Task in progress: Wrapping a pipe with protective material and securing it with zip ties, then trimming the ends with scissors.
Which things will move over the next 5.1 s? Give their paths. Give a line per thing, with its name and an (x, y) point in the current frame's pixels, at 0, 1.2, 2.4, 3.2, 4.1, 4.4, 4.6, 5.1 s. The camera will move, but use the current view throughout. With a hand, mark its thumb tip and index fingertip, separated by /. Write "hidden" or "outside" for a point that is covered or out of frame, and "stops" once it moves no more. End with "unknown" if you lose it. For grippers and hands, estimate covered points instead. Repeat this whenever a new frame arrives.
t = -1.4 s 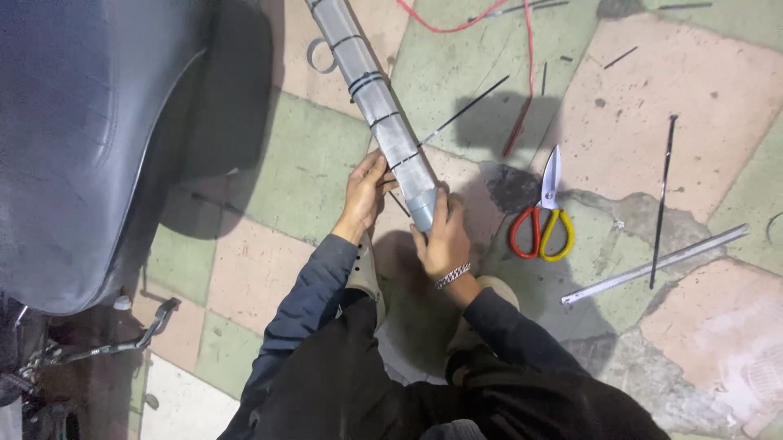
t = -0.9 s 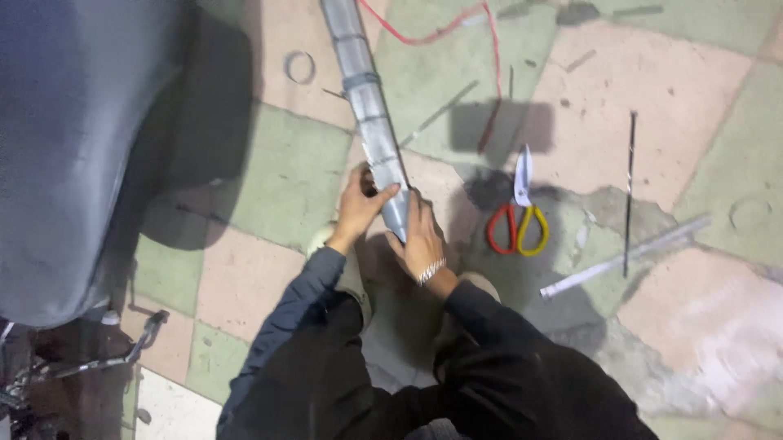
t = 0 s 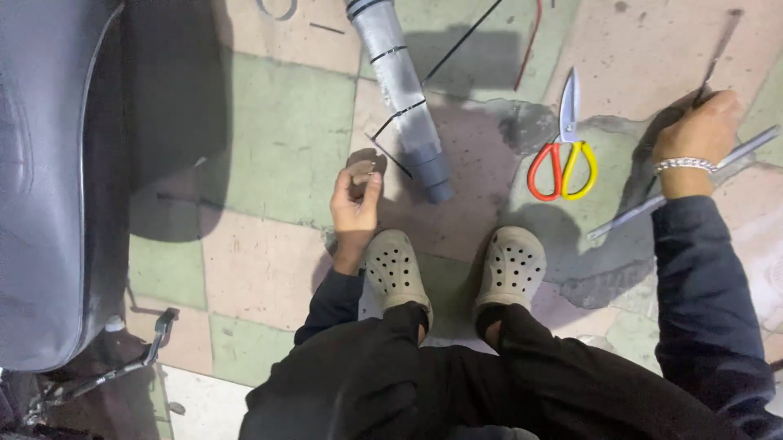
mesh-wrapped gray PVC pipe: (399, 86) (391, 117) (380, 116) stops
black zip tie: (707, 86) (435, 148) (412, 150) (406, 156) stops
left hand: (377, 179)/(370, 165) (429, 194)/(402, 162) (365, 189)/(360, 184) (413, 159)/(412, 158) (414, 162)/(410, 164) stops
right hand: (695, 106)/(710, 102) (434, 154)/(434, 155) (446, 149)/(446, 144) (430, 160)/(430, 145) (423, 161)/(421, 153) stops

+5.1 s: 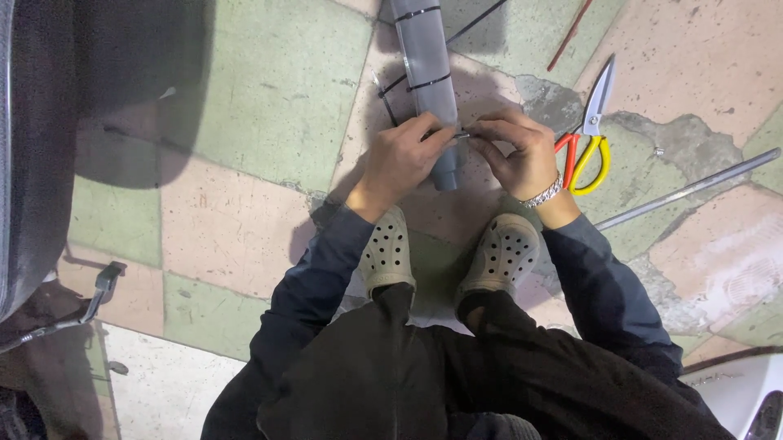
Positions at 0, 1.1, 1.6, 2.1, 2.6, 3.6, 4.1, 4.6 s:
mesh-wrapped gray PVC pipe: (426, 73) (426, 73) (426, 73) (430, 70) (465, 69) (457, 66) (459, 59) (451, 60)
black zip tie: (462, 133) (463, 136) (449, 137) (458, 149) (484, 162) (484, 164) (481, 160) (476, 160)
left hand: (458, 137)/(450, 136) (461, 133)/(461, 131) (439, 139)/(440, 136) (430, 151)/(416, 136) (458, 174)/(457, 148) (462, 157)/(455, 143) (455, 158)/(457, 155) (444, 158)/(441, 148)
right hand: (471, 135)/(472, 126) (478, 125)/(481, 141) (464, 145)/(478, 113) (449, 180)/(462, 155) (499, 167)/(474, 162) (460, 176)/(472, 176) (451, 172)/(485, 151) (453, 171)/(479, 159)

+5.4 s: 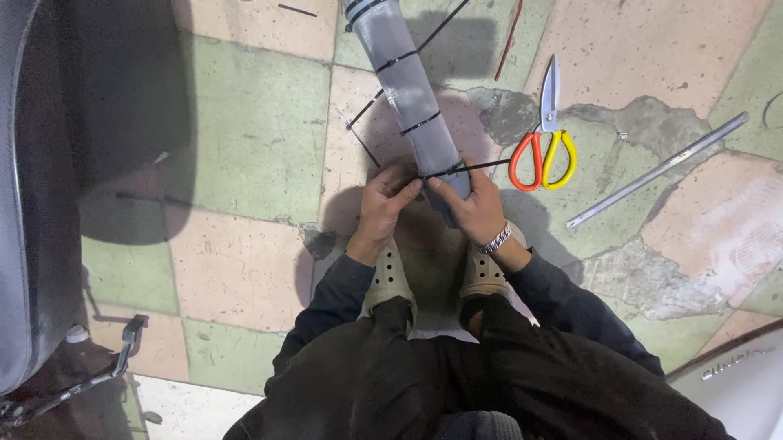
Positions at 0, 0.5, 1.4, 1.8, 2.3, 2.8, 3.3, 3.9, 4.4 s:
mesh-wrapped gray PVC pipe: (407, 89) (407, 90) (411, 87) (417, 87) (428, 78) (447, 32) (440, 20) (440, 23) (447, 30)
black zip tie: (449, 171) (447, 172) (446, 170) (449, 172) (465, 167) (517, 161) (521, 152) (517, 156) (526, 154)
left hand: (421, 184)/(418, 168) (417, 177)/(407, 162) (434, 168)/(440, 184) (423, 177)/(431, 192) (454, 180)/(440, 189) (521, 174)/(497, 197) (510, 144)/(506, 177) (510, 148)/(508, 180) (508, 154)/(507, 184)
right hand: (431, 182)/(450, 169) (426, 191)/(452, 166) (430, 188)/(459, 166) (439, 190)/(466, 164) (451, 182)/(487, 150) (512, 173)/(542, 136) (506, 162)/(539, 137) (499, 162)/(531, 138) (508, 160)/(546, 137)

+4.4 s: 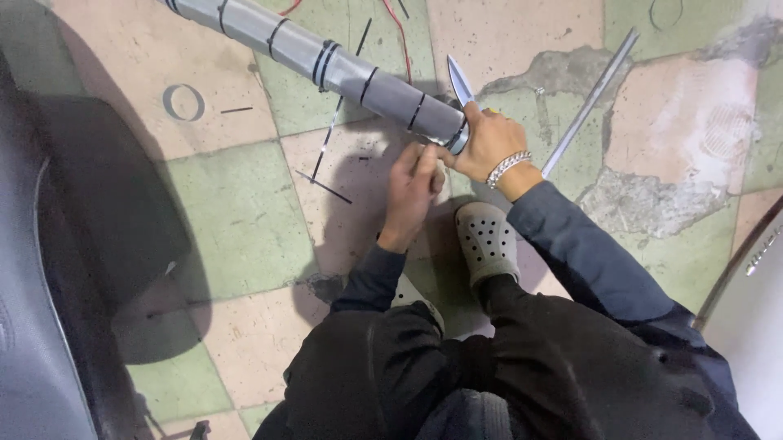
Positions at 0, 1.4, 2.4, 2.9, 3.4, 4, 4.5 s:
mesh-wrapped gray PVC pipe: (349, 76) (347, 123) (352, 122) (336, 125) (322, 128) (327, 114) (338, 104)
red and yellow handled scissors: (465, 98) (465, 98) (465, 98) (479, 117) (448, 179) (477, 136) (476, 137)
black zip tie: (451, 139) (427, 172) (428, 169) (404, 166) (385, 162) (412, 170) (526, 177)
left hand: (425, 145)/(440, 168) (413, 171)/(413, 159) (403, 181)/(389, 176) (395, 158)/(373, 150) (370, 150)/(348, 143) (397, 161)/(387, 146) (506, 177)/(516, 125)
right hand: (447, 151)/(471, 120) (427, 202)/(438, 155) (419, 195)/(439, 149) (484, 150)/(500, 99) (435, 193)/(441, 179) (482, 160)/(487, 122) (524, 173)/(527, 97)

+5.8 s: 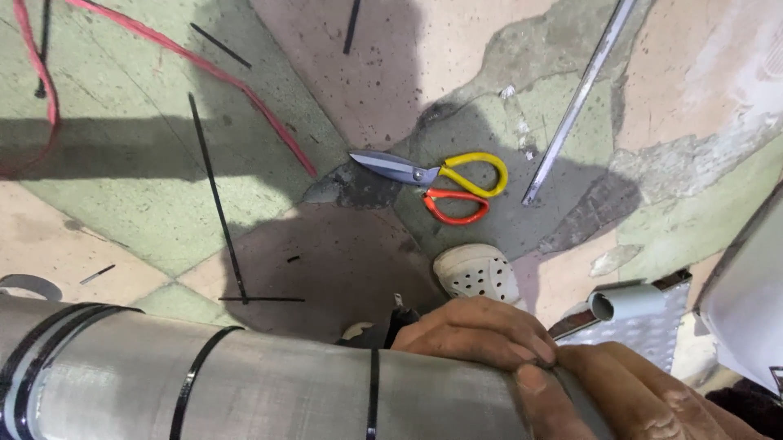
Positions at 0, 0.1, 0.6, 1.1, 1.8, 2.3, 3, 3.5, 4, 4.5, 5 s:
mesh-wrapped gray PVC pipe: (269, 389) (272, 392) (181, 307) (214, 331) (223, 331) (221, 331) (232, 307) (241, 298) (245, 289) (241, 320) (225, 342)
red and yellow handled scissors: (427, 177) (427, 177) (427, 177) (425, 197) (413, 334) (416, 311) (410, 187) (394, 223) stops
black zip tie: hidden hidden (386, 328) (309, 397) (304, 407) (300, 406) (305, 377) (304, 369) (320, 346) (311, 387) (284, 413)
black zip tie: (217, 198) (217, 198) (217, 198) (217, 198) (217, 198) (217, 198) (217, 198) (217, 198) (289, 204) (353, 209) (340, 256)
left hand: (517, 374)/(502, 371) (536, 391)/(537, 375) (400, 361)/(389, 279) (333, 347)/(316, 301) (333, 332)/(312, 281) (332, 327)/(303, 283) (352, 300)/(309, 254) (259, 302)/(232, 301) (307, 305)/(297, 292) (329, 298)/(336, 290) (325, 317)/(326, 309)
right hand: (541, 391)/(549, 380) (539, 395)/(548, 377) (463, 333)/(436, 257) (448, 220)/(424, 187) (420, 350)/(415, 319) (426, 320)/(415, 292) (423, 208)/(423, 170) (361, 293)/(349, 261) (366, 305)/(361, 237) (346, 330)/(331, 260) (336, 303)/(324, 289)

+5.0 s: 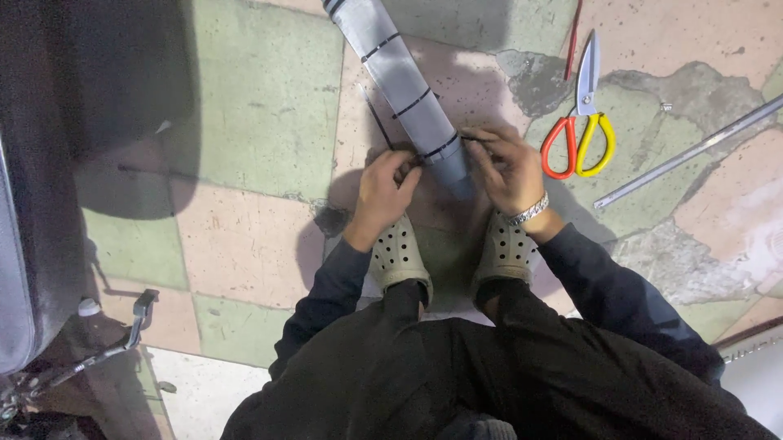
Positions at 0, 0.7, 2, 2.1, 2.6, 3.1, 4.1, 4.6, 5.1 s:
mesh-wrapped gray PVC pipe: (401, 83) (401, 83) (401, 83) (401, 83) (401, 83) (401, 83) (395, 106) (399, 105) (401, 106)
black zip tie: (440, 148) (440, 148) (440, 148) (440, 148) (440, 148) (440, 148) (428, 160) (433, 159) (436, 160)
black zip tie: (465, 136) (416, 152) (427, 157) (428, 155) (436, 152) (439, 149) (426, 176) stops
left hand: (415, 167)/(417, 165) (419, 166)/(416, 157) (434, 159)/(438, 151) (434, 157)/(441, 148) (444, 154)/(445, 154) (441, 157)/(441, 155) (407, 182)/(399, 177) stops
right hand: (467, 144)/(467, 128) (452, 148)/(432, 146) (439, 170)/(434, 149) (444, 165)/(439, 152) (446, 155)/(447, 150) (448, 188)/(449, 175) (425, 200)/(444, 145) (426, 196)/(445, 146) (424, 194)/(439, 147)

